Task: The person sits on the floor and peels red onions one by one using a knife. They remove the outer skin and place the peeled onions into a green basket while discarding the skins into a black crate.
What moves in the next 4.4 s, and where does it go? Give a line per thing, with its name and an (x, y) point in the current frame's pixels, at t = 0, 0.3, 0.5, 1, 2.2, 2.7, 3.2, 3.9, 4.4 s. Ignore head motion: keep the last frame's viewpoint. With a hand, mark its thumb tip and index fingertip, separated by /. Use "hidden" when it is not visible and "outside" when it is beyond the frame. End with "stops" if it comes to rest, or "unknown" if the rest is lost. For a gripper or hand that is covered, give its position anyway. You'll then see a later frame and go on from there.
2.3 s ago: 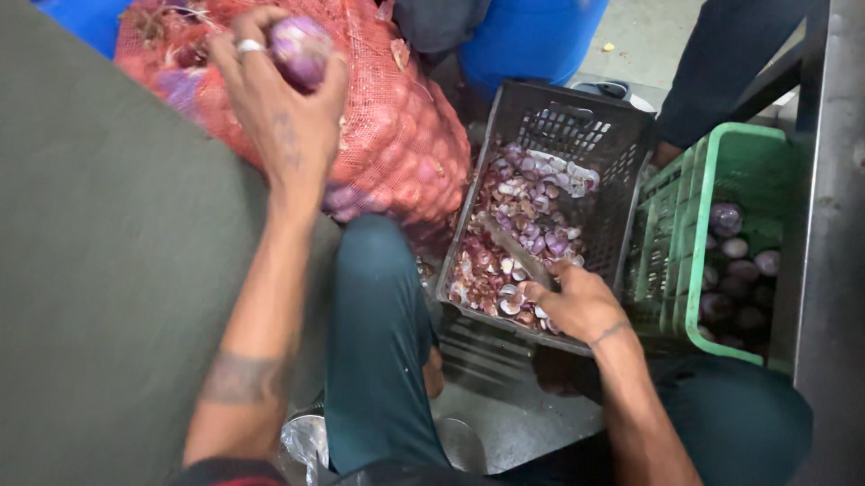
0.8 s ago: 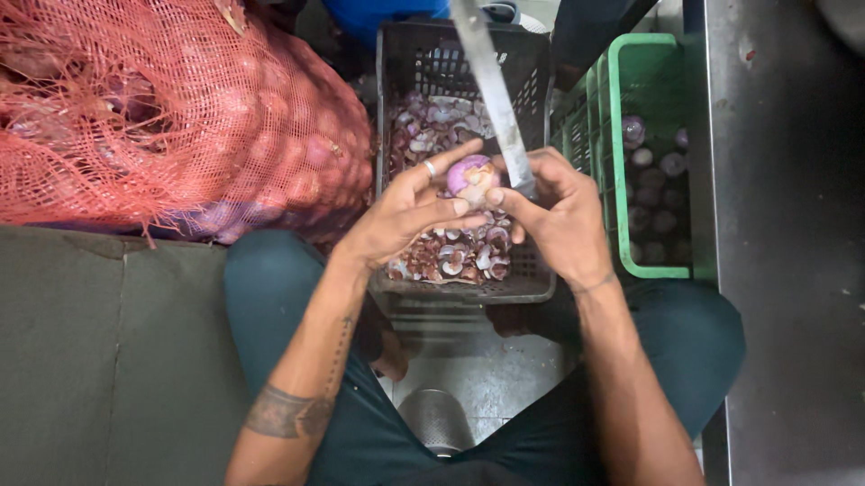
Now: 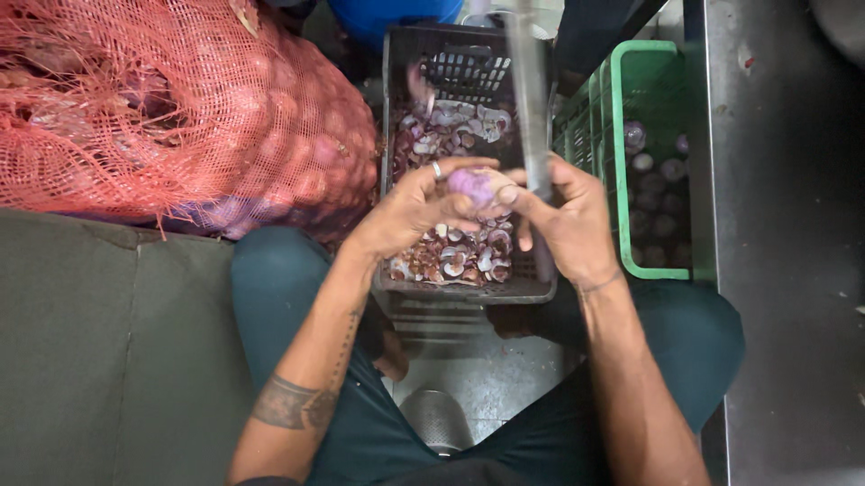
long kitchen knife: (535, 128) (549, 128) (572, 130) (525, 141) (500, 127) (534, 109) (499, 135) (494, 147) (487, 147)
red onion: (477, 190) (481, 174) (482, 167) (462, 160) (493, 173) (446, 137) (482, 180) stops
left hand: (470, 200)/(493, 162) (459, 177)/(480, 145) (451, 167)/(472, 140) (440, 166)/(464, 131) (485, 198)/(496, 141) (465, 163)/(439, 106) (474, 213)/(481, 143) stops
right hand: (505, 190)/(502, 181) (513, 178)/(512, 179) (536, 170)/(536, 172) (538, 179)/(515, 188) (514, 179)/(509, 228) (562, 158)/(532, 207) (489, 217)/(522, 211) (487, 215)/(506, 210) (489, 208)/(500, 205)

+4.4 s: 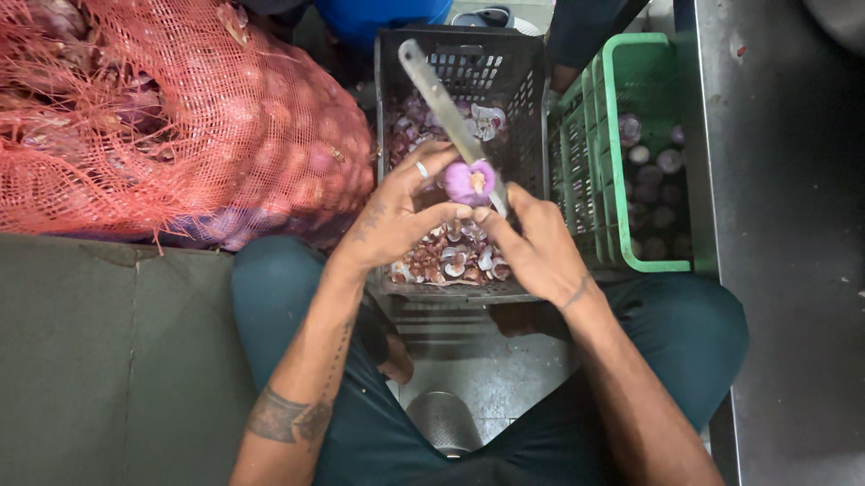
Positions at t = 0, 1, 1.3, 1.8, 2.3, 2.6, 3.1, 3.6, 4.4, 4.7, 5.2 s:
long kitchen knife: (472, 150) (475, 141) (478, 143) (489, 121) (536, 166) (502, 191) (451, 229) (454, 230) (539, 133) (520, 139) (518, 153)
red onion: (469, 182) (480, 178) (479, 177) (460, 169) (484, 157) (646, 177) hidden hidden hidden hidden hidden
small pale red onion: hidden hidden hidden hidden hidden hidden hidden outside (487, 168) (478, 177) (467, 174)
left hand: (468, 215)/(471, 149) (474, 212)/(474, 160) (479, 206)/(471, 157) (471, 194)/(454, 146) (494, 194)/(479, 131) (657, 214)/(669, 118) outside (88, 3)/outside (479, 188)/(480, 141) (487, 194)/(490, 154) (473, 198)/(460, 135)
right hand: (477, 211)/(488, 207) (481, 188)/(487, 216) (477, 189)/(483, 214) (500, 172)/(503, 173) (515, 198)/(548, 213) (456, 247)/(483, 232) (458, 261)/(482, 253) (455, 258)/(481, 250) (518, 169)/(511, 162) (500, 187)/(497, 181) (506, 186)/(518, 182)

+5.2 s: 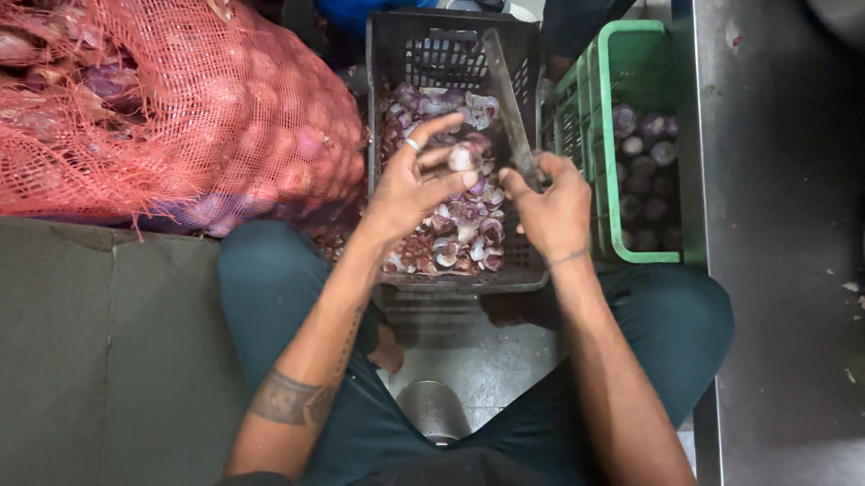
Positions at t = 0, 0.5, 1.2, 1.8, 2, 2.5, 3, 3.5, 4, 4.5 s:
long kitchen knife: (518, 138) (517, 135) (486, 138) (485, 137) (485, 138) (477, 136) (467, 134) (504, 108) (489, 119) (492, 120)
small pale red onion: (465, 158) (484, 184) (478, 179) (479, 180) (478, 182) (477, 174) (481, 175) (438, 155) (480, 178) (472, 183)
left hand: (471, 182)/(459, 117) (486, 209)/(489, 162) (469, 201)/(484, 154) (468, 203)/(488, 159) (468, 206)/(491, 169) (471, 197)/(488, 156) (478, 203)/(488, 157) (473, 160)/(459, 149) (463, 156)/(485, 148) (466, 187)/(478, 158)
right hand: (504, 172)/(517, 168) (522, 153)/(503, 166) (477, 209)/(511, 193) (476, 210)/(517, 197) (476, 208)/(513, 192) (484, 202)/(507, 202) (490, 182)/(484, 206) (505, 161)/(506, 183) (504, 170)/(504, 193) (509, 172)/(511, 189)

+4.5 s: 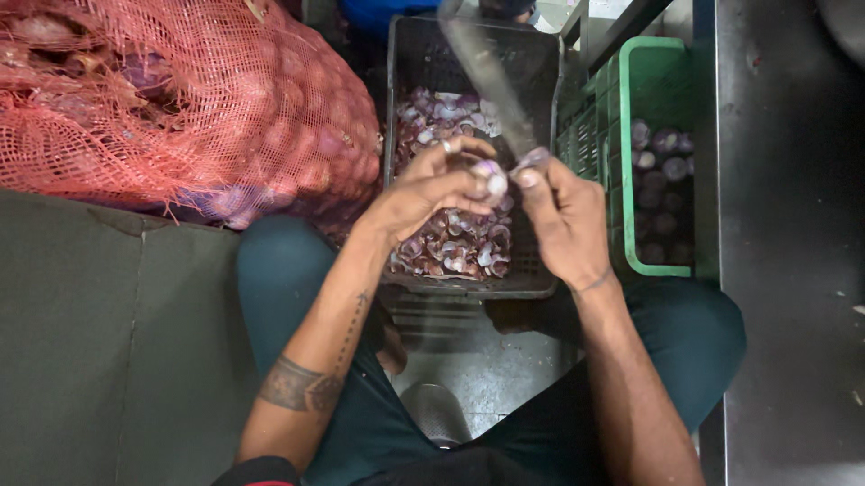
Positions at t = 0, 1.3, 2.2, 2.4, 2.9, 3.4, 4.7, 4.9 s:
long kitchen knife: (511, 119) (557, 117) (494, 123) (498, 126) (498, 122) (533, 114) (499, 121) (497, 129)
small pale red onion: (487, 181) (466, 132) (494, 166) (497, 172) (499, 167) (473, 142) (489, 169) (493, 182)
left hand: (481, 184)/(493, 156) (449, 131)/(469, 115) (479, 178)/(496, 141) (482, 181)/(496, 147) (489, 188)/(495, 143) (477, 171)/(472, 114) (489, 190)/(492, 148) (478, 193)/(493, 161)
right hand: (526, 171)/(526, 188) (543, 165)/(567, 161) (493, 197)/(508, 193) (494, 191)/(512, 189) (522, 169)/(514, 206) (565, 150)/(555, 188) (519, 169)/(517, 211) (518, 172)/(522, 214)

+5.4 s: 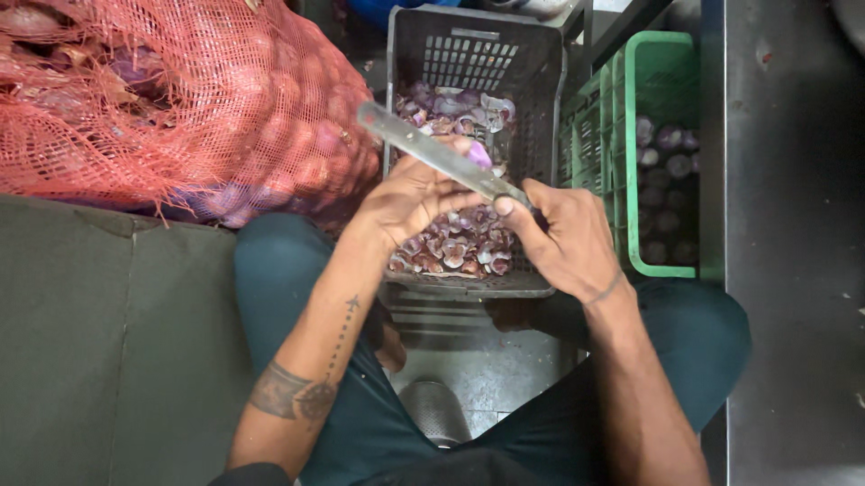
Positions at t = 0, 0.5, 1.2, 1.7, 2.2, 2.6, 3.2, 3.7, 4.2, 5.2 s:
long kitchen knife: (472, 175) (508, 131) (532, 112) (511, 134) (490, 147) (523, 130) (488, 156) (515, 137) (460, 190) (482, 168)
small pale red onion: (474, 158) (464, 144) (448, 136) (490, 167) (479, 162) (466, 144) (492, 174) (487, 167) (474, 163) (482, 191)
left hand: (452, 151)/(467, 144) (438, 129)/(463, 132) (429, 116)/(472, 136) (487, 190)/(497, 139) (459, 151)/(482, 149) (442, 131)/(480, 149) (470, 155)/(499, 173) (468, 147)/(485, 164) (461, 142)/(480, 171) (464, 164)/(500, 187)
right hand: (503, 201)/(531, 220) (529, 175)/(542, 217) (555, 163)/(551, 209) (513, 183)/(541, 197) (518, 180)/(548, 214) (557, 161)/(569, 206) (512, 188)/(533, 228) (516, 183)/(558, 200) (493, 208)/(531, 223) (499, 200)/(535, 211)

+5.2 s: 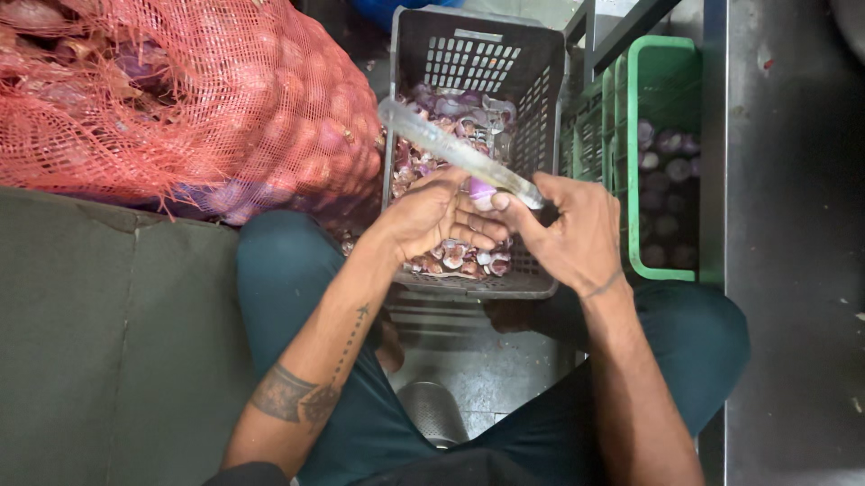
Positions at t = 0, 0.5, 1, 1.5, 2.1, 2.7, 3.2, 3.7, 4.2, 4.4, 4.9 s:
long kitchen knife: (484, 169) (487, 174) (525, 171) (479, 215) (466, 222) (470, 209) (525, 133) (513, 133) (510, 139) (524, 145) (473, 149)
small pale red onion: (482, 192) (486, 188) (415, 96) hidden hidden hidden hidden hidden hidden hidden hidden
red onion: hidden hidden hidden hidden hidden outside (403, 80) (474, 166) (457, 151) (461, 155) (445, 163)
left hand: (465, 165)/(501, 188) (472, 150)/(499, 194) (416, 88)/(422, 98) (696, 201)/(663, 97) (185, 51)/outside outside (429, 101)/(418, 56) (457, 131)/(484, 151) (471, 136)/(455, 132) (470, 138)/(461, 134) (431, 133)/(454, 136)
right hand: (500, 201)/(536, 213) (512, 199)/(540, 215) (508, 201)/(544, 209) (479, 226)/(513, 222) (476, 249)/(504, 241) (480, 241)/(513, 238) (505, 171)/(512, 183) (496, 181)/(502, 173) (504, 170)/(503, 180) (522, 168)/(512, 176) (448, 203)/(474, 191)

